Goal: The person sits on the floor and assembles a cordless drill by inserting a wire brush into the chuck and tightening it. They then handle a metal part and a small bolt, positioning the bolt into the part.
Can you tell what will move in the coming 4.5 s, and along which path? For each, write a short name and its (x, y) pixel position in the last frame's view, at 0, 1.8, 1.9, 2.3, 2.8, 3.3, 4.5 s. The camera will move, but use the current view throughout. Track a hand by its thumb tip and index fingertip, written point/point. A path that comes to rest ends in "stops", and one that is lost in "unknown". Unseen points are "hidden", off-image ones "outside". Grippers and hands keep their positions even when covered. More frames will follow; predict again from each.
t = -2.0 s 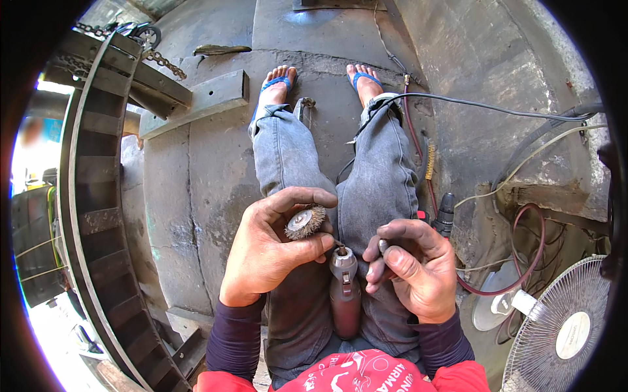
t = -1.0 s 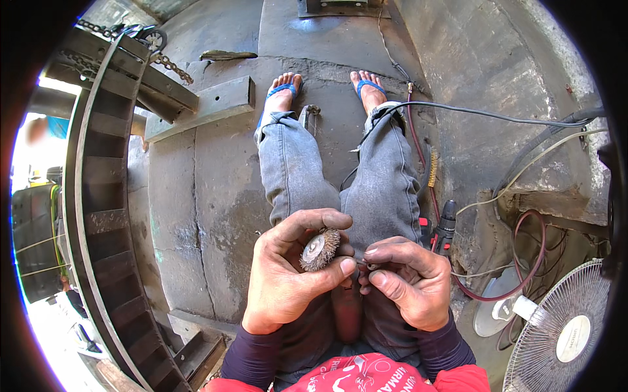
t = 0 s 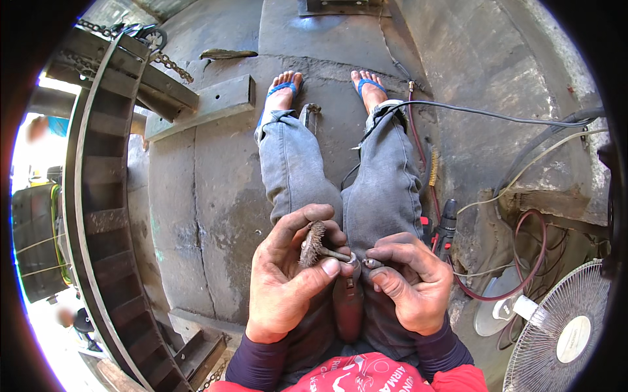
dark red rotary grinder tool: (348, 302) (348, 302) (348, 302) (335, 349) (352, 377) (326, 359) (330, 346)
large wire wheel brush: (313, 244) (320, 249) (317, 252) (301, 278) (322, 360) (319, 318) (233, 328)
left hand: (338, 269)/(322, 206) (331, 263)/(313, 222) (324, 272)/(306, 229) (299, 308)/(298, 258) (330, 391)/(298, 313) (321, 339)/(297, 290) (253, 344)/(203, 300)
right hand: (369, 276)/(370, 256) (393, 308)/(394, 281) (360, 337)/(377, 294) (325, 360)/(339, 326) (339, 366)/(344, 336) (332, 353)/(326, 318) (331, 355)/(330, 317)

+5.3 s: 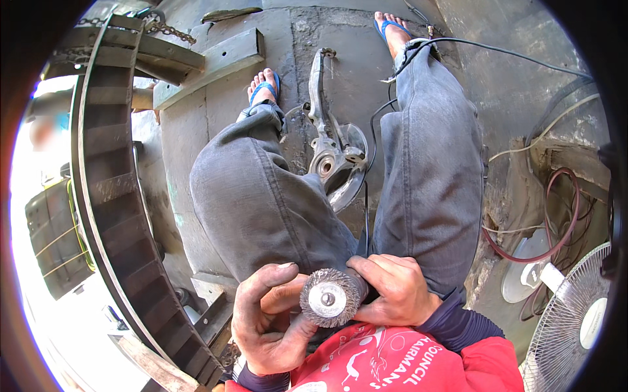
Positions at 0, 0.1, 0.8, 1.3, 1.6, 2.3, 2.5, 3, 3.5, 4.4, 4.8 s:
dark red rotary grinder tool: (357, 287) (354, 286) (347, 287) (349, 285) (346, 283) (345, 281) (345, 280) (346, 279) (347, 280) stops
large wire wheel brush: (329, 298) (324, 302) (272, 281) (292, 294) (289, 291) (291, 281) (294, 281) (296, 277) (293, 279) (299, 278) (305, 276)
left hand: (323, 316)/(273, 267) (322, 308)/(276, 268) (301, 296)/(258, 234) (313, 294)/(259, 248) (313, 287)/(254, 255) (322, 284)/(259, 248) (322, 283)/(260, 248) (322, 281)/(260, 244) (323, 280)/(254, 238) (331, 282)/(257, 233) (328, 280)/(261, 233)

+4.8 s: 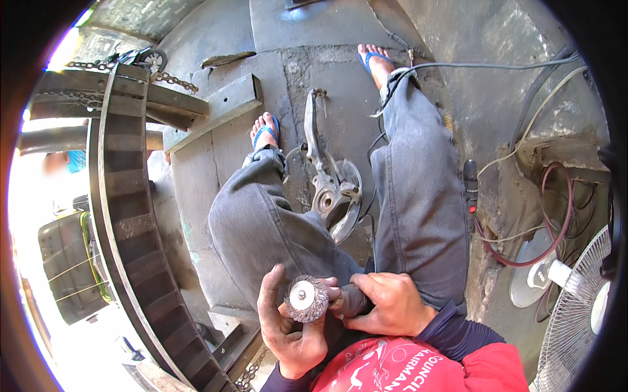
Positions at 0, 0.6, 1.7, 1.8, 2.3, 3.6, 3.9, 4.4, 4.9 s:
dark red rotary grinder tool: (351, 300) (385, 292) hidden hidden (459, 276) (398, 309) (386, 301) (384, 297) (383, 292)
large wire wheel brush: (305, 298) (306, 258) hidden hidden hidden hidden hidden hidden hidden
left hand: (325, 301)/(267, 264) (327, 285)/(270, 234) unknown
right hand: (345, 320)/(356, 286) (371, 326)/(379, 289) (454, 293)/(453, 285) (453, 293)/(452, 284) (446, 304)/(441, 275) (473, 266)/(452, 235) (462, 235)/(435, 239) (459, 199)/(422, 224) unknown

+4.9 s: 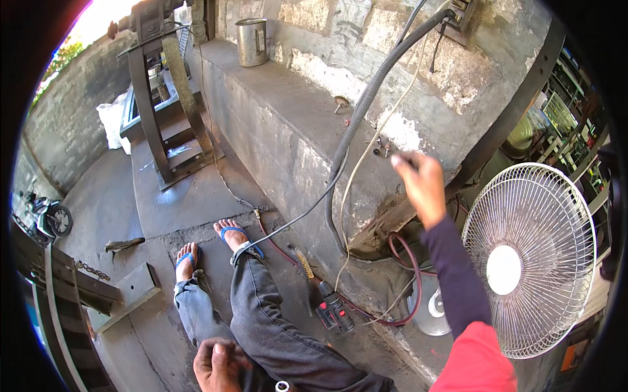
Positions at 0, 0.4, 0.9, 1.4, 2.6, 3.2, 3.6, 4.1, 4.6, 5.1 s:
small dark wire brush bit: (379, 140) (351, 219) (306, 324) (273, 391) (248, 350) (236, 347) (234, 350) (281, 343) (273, 341) (278, 338)
small metal collet nut: hidden hidden (227, 381) hidden hidden hidden (249, 382) stops
left hand: (221, 343)/(232, 344) (215, 377)/(225, 373) (227, 381)/(237, 377) outside (228, 369)/(240, 363) (214, 375)/(226, 370) (218, 378)/(222, 372) (251, 375)/(247, 370) (238, 380)/(242, 371) (240, 381)/(242, 371)
right hand: (392, 163)/(395, 165) (382, 136)/(388, 133) (350, 279)/(349, 269) outside/(254, 376) (310, 355)/(300, 348) outside/(252, 380) (257, 388)/(247, 374) (264, 380)/(252, 368) (275, 377)/(257, 362) (271, 379)/(261, 371)

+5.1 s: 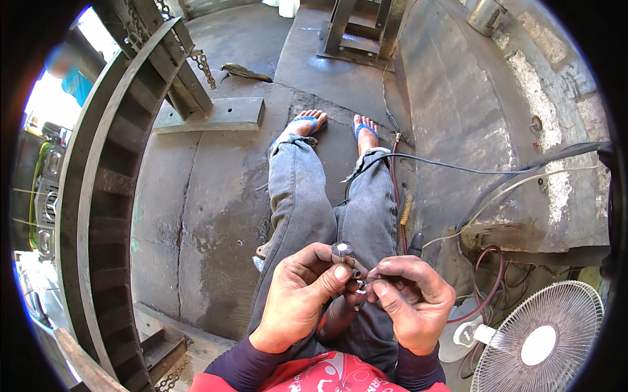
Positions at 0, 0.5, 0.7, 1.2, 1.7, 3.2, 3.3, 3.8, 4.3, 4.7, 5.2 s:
small dark wire brush bit: (341, 249) (345, 253) (345, 252) (355, 255) (352, 253) (405, 262) (404, 266) (401, 269) (399, 269) (405, 265) (394, 260)
small metal collet nut: (356, 273) (359, 276) (361, 275) (370, 279) (368, 278) hidden hidden (362, 285) (363, 282) stops
left hand: (342, 268)/(347, 257) (345, 273)/(347, 257) (346, 272)/(348, 255) (353, 271)/(356, 261) (350, 273)/(353, 257) (357, 257)/(360, 258) (360, 259)/(361, 261) (364, 271)/(365, 265) (365, 286)/(378, 272) (354, 281)/(363, 271) (358, 281)/(364, 255)
right hand: (378, 287)/(381, 272) (376, 283)/(384, 266) (382, 286)/(391, 275) (368, 286)/(378, 270) (374, 288)/(384, 268) (402, 270)/(402, 252) (401, 273)/(401, 255) (397, 277)/(397, 260) (395, 276)/(396, 259) (399, 273)/(403, 253) (387, 271)/(395, 249)

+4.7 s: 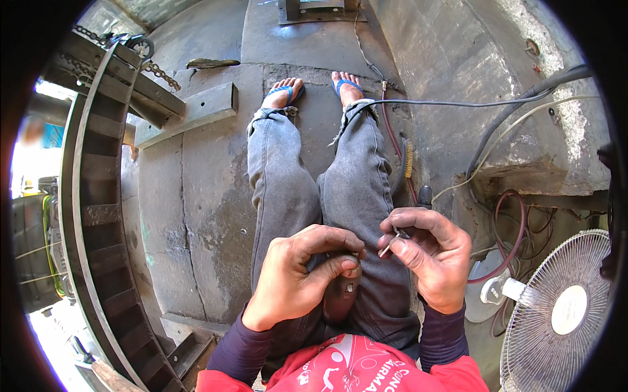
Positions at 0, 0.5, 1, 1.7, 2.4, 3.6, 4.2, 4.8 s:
small dark wire brush bit: (400, 233) (382, 231) (364, 241) (361, 249) (366, 243) stops
left hand: (345, 259)/(353, 247) (347, 259)/(350, 228) (350, 261)/(349, 227) (355, 260)/(351, 227) (360, 261)/(355, 224) (361, 249)/(364, 218) (361, 253)/(371, 220) (358, 249)/(373, 224)
right hand: (394, 245)/(396, 219) (377, 245)/(381, 217) (360, 254)/(362, 232) (370, 256)/(361, 241) (371, 254)/(366, 233) (375, 248)/(373, 236) stops

